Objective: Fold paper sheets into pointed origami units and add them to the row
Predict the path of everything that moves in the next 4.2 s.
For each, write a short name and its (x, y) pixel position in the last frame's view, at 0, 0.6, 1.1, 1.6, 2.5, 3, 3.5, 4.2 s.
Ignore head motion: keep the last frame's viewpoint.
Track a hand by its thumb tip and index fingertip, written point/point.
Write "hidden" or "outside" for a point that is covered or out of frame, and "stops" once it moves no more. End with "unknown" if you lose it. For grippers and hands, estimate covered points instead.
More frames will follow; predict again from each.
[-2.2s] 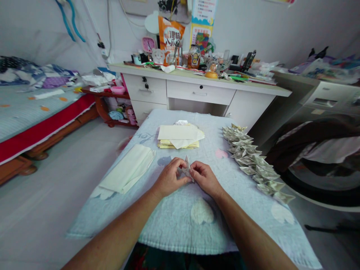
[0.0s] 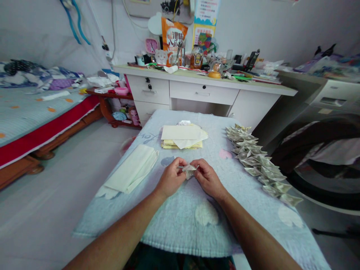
left hand: (187, 174)/(187, 167) (190, 172)/(184, 163) (193, 174)/(192, 170) (193, 179)/(190, 181) (189, 174)/(189, 170) (185, 171)/(189, 168) (185, 177)/(189, 171) (182, 178)/(187, 175)
right hand: (195, 172)/(190, 167) (195, 170)/(194, 165) (195, 168)/(196, 172) (194, 171)/(195, 175) (195, 171)/(195, 167) (198, 176)/(192, 171) (197, 177)/(193, 173) (192, 179)/(189, 175)

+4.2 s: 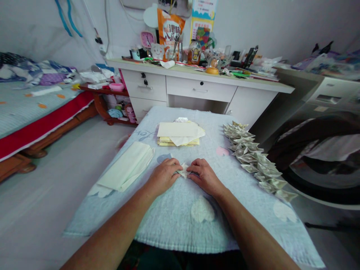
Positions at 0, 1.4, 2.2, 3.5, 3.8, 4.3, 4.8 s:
left hand: (179, 175)/(183, 172) (181, 169)/(179, 171) (180, 171)/(180, 173) (181, 168)/(179, 171) (181, 171)/(182, 170) (182, 168)/(181, 171) (181, 168)/(179, 171)
right hand: (188, 176)/(185, 172) (189, 168)/(190, 171) (186, 171)/(184, 170) (190, 167)/(192, 168) stops

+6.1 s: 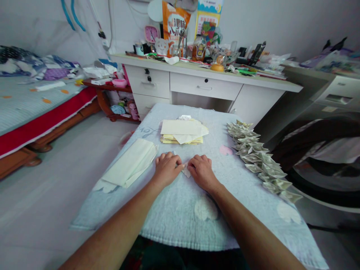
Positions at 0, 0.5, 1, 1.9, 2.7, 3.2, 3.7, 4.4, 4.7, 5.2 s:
left hand: (183, 165)/(179, 165) (183, 168)/(180, 165) (183, 168)/(184, 165) (185, 168)/(187, 163) (186, 168)/(184, 166) (186, 170)/(186, 165) (188, 170)/(186, 166) (188, 169)/(185, 163) (190, 170)/(189, 166) (188, 167)/(185, 166)
right hand: (189, 167)/(189, 168) (192, 167)/(196, 161) (194, 169)/(195, 163) (193, 173)/(192, 168) (191, 174)/(185, 174) (192, 172)/(185, 172) (192, 172)/(191, 165) (190, 169)/(192, 170) (190, 171)/(192, 176) (194, 164)/(195, 171)

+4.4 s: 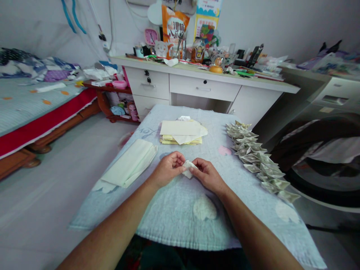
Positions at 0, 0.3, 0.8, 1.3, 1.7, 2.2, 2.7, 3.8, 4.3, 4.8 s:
left hand: (187, 169)/(184, 163) (188, 170)/(188, 166) (187, 167)/(183, 166) (189, 168)/(185, 165) (188, 167)/(187, 166) (181, 170)/(186, 170) (184, 174)/(186, 176) (185, 168)/(184, 170) (185, 167)/(182, 169) (185, 168)/(180, 169)
right hand: (189, 169)/(191, 170) (188, 170)/(190, 175) (193, 164)/(194, 171) (189, 170)/(192, 170) (191, 169)/(192, 167) (197, 170)/(191, 170) (195, 174)/(190, 174) (191, 167)/(192, 170) stops

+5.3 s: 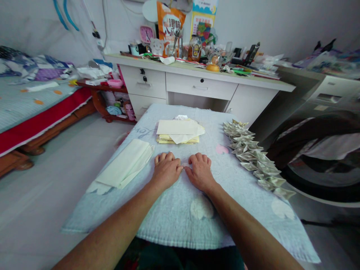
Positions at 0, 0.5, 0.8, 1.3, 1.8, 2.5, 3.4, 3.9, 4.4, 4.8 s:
left hand: (182, 167)/(178, 169) (177, 163)/(176, 164) (181, 169)/(179, 169) (180, 169)/(177, 168) (179, 168)/(178, 168) (180, 171)/(180, 167) (184, 171)/(183, 165) (183, 166)/(183, 167) (184, 168)/(184, 161) (183, 165)/(182, 165)

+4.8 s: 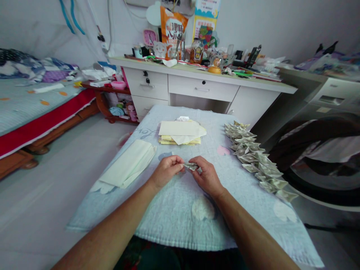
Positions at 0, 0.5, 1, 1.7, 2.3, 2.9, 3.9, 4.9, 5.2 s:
left hand: (185, 166)/(184, 166) (182, 166)/(182, 166) (182, 166)/(182, 165) (186, 165)/(184, 166) (186, 165)/(184, 167) (189, 167)/(187, 167) (188, 165)/(186, 168) (186, 165)/(186, 156) (188, 170)/(190, 162)
right hand: (194, 169)/(188, 165) (190, 171)/(182, 165) (190, 170)/(182, 165) (190, 167)/(185, 163) (189, 167)/(186, 166) (188, 169)/(192, 166) (188, 170)/(191, 176) (192, 168)/(197, 175) (194, 166)/(198, 173)

